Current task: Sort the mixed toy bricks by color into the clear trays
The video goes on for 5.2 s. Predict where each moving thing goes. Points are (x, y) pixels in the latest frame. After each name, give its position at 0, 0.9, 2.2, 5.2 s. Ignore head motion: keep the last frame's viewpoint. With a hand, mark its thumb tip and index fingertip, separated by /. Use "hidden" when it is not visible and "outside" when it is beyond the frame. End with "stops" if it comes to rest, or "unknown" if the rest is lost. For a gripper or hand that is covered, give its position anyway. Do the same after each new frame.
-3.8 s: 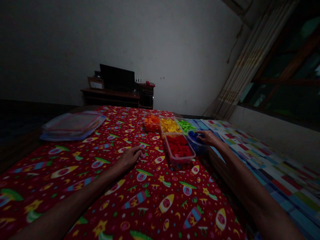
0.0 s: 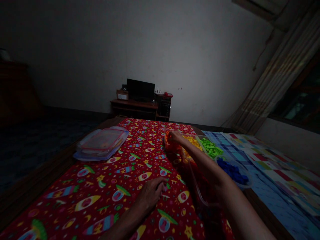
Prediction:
left hand: (162, 183)/(167, 186) (162, 183)/(166, 187) (162, 183)/(166, 187) (155, 176)/(161, 176)

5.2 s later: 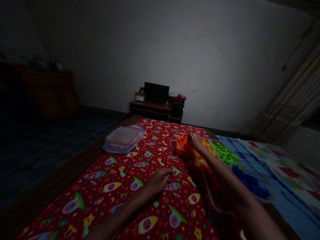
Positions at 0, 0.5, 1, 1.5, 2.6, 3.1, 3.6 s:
clear rectangular lid: (123, 135) (124, 135) (124, 135) (183, 138) (187, 140) stops
left hand: (168, 173)/(173, 174) (135, 145)/(133, 142) (129, 139)/(129, 139) (176, 138)/(172, 141) (180, 144)/(175, 147) unknown

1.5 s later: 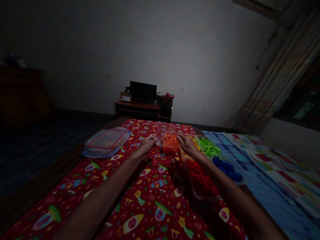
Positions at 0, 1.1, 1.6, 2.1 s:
left hand: (160, 138)/(156, 141) (165, 142)/(161, 146) unknown

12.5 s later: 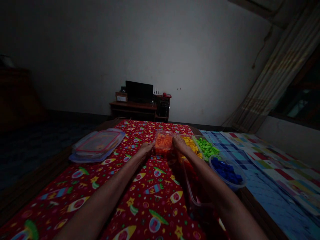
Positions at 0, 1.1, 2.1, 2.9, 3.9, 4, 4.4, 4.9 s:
pink-rimmed clip lid: (99, 143) (98, 143) hidden (200, 198) (197, 201) stops
round yellow-rimmed lid: hidden hidden hidden (101, 155) (100, 147) (99, 145) (98, 146) hidden
right hand: (175, 142)/(173, 141) (164, 224)/(156, 225) (201, 223)/(197, 223) (224, 200)/(214, 203) (237, 205)/(228, 204) (235, 206)/(227, 204) (233, 204)/(225, 201) (237, 178)/(222, 166)

